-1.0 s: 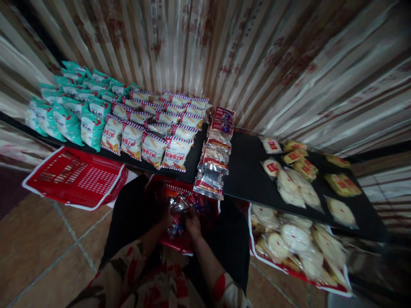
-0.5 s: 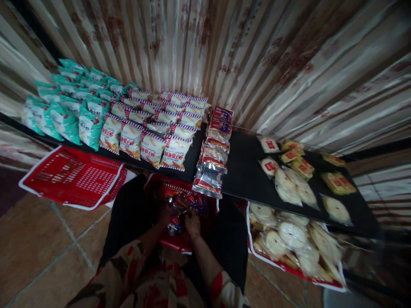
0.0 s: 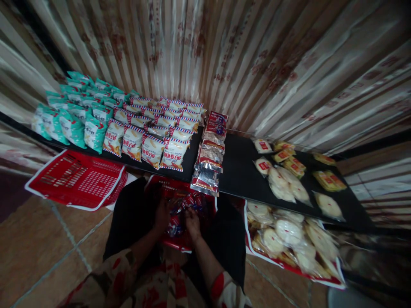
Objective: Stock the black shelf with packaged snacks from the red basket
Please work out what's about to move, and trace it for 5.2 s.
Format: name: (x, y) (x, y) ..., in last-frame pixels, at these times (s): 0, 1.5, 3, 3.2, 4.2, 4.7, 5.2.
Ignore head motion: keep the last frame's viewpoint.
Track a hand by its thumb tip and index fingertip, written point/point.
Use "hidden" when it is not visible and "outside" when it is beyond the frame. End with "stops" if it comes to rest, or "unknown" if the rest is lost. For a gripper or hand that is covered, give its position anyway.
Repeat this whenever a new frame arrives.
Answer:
red and silver foil snack packet: (179, 206) (200, 211) (216, 158) (216, 156) (217, 160) stops
right hand: (186, 210)/(184, 208) (213, 207)/(207, 204) (223, 160)/(222, 156) (216, 155)/(217, 148) (225, 151)/(220, 148) (224, 156)/(220, 150) (229, 158)/(227, 149)

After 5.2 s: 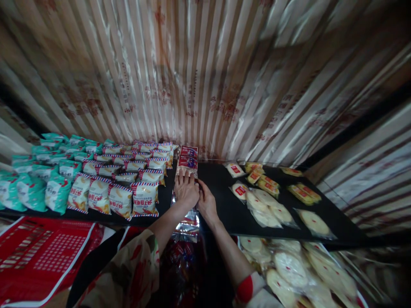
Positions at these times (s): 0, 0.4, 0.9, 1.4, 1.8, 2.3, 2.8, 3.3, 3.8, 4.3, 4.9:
red and silver foil snack packet: (187, 198) (189, 202) (189, 202) (191, 201) (190, 200) (188, 200) (185, 200) (179, 202) stops
left hand: (196, 184)/(193, 174) (196, 188)/(191, 175) (196, 183)/(191, 172) (198, 182)/(194, 171) (196, 183)/(193, 172) (193, 182)/(189, 173) (191, 182)/(187, 172) (190, 182)/(187, 172) (187, 183)/(188, 171) stops
right hand: (200, 191)/(197, 181) (201, 192)/(197, 183) (201, 191)/(198, 183) (206, 183)/(203, 178) (207, 176)/(200, 173) (205, 176)/(198, 173) (201, 175)/(196, 173) (187, 159)/(186, 154) (175, 155)/(180, 149) (174, 156)/(176, 153) (173, 157)/(176, 154)

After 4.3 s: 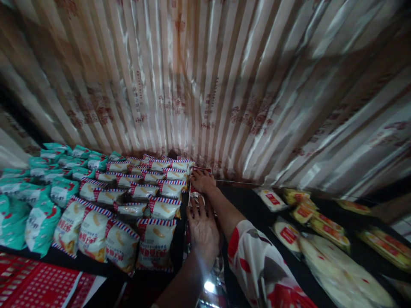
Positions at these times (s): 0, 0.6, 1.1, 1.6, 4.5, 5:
left hand: (208, 217)/(208, 200) (206, 218)/(206, 203) (211, 218)/(209, 202) (218, 218)/(211, 200) unknown
right hand: (190, 176)/(192, 172) (189, 177)/(191, 172) (192, 173)/(192, 170) (204, 176)/(200, 173) outside outside

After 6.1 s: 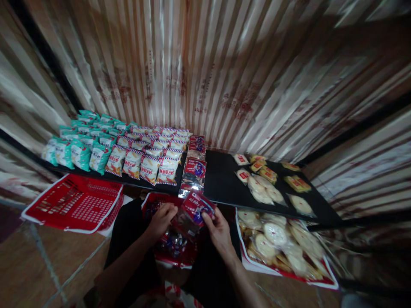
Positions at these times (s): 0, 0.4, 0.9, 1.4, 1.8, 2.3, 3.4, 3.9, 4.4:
red and silver foil snack packet: (192, 214) (204, 201) (208, 157) (202, 143) (199, 142) stops
left hand: (178, 208)/(178, 214) (198, 204)/(195, 210) (202, 168)/(200, 159) (197, 152)/(200, 148) (198, 152)/(201, 149) (199, 153)/(200, 149) (199, 152)/(201, 149) (197, 151)/(198, 150) (199, 151)/(201, 146)
right hand: (203, 213)/(202, 208) (216, 197)/(214, 195) (214, 151)/(215, 148) (208, 140)/(211, 135) (205, 144)/(203, 141) (204, 143)/(202, 142) (199, 141)/(201, 142) stops

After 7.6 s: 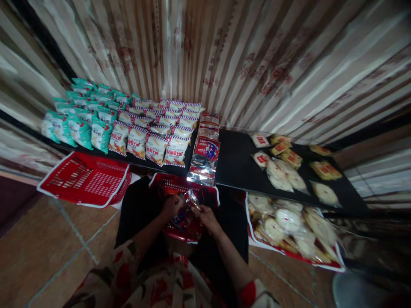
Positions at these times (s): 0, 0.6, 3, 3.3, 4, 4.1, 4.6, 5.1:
red and silver foil snack packet: (189, 204) (189, 217) (211, 127) stops
left hand: (180, 202)/(180, 205) (177, 202)/(185, 204) (209, 136)/(213, 130) (209, 136)/(213, 130) (209, 137)/(213, 133) (211, 138)/(214, 135) (215, 143)/(215, 137) (214, 142)/(215, 136)
right hand: (191, 207)/(191, 210) (210, 231)/(201, 218) unknown

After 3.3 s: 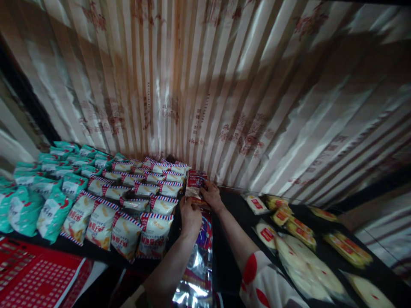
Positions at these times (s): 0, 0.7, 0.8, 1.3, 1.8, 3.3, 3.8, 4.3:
left hand: (194, 207)/(199, 199) (195, 208)/(199, 202) (197, 209)/(200, 204) (202, 218)/(202, 207) (202, 216)/(201, 205) unknown
right hand: (202, 188)/(202, 181) (188, 186)/(192, 177) (188, 187)/(192, 178) (187, 186)/(192, 178) (188, 183)/(194, 176) unknown

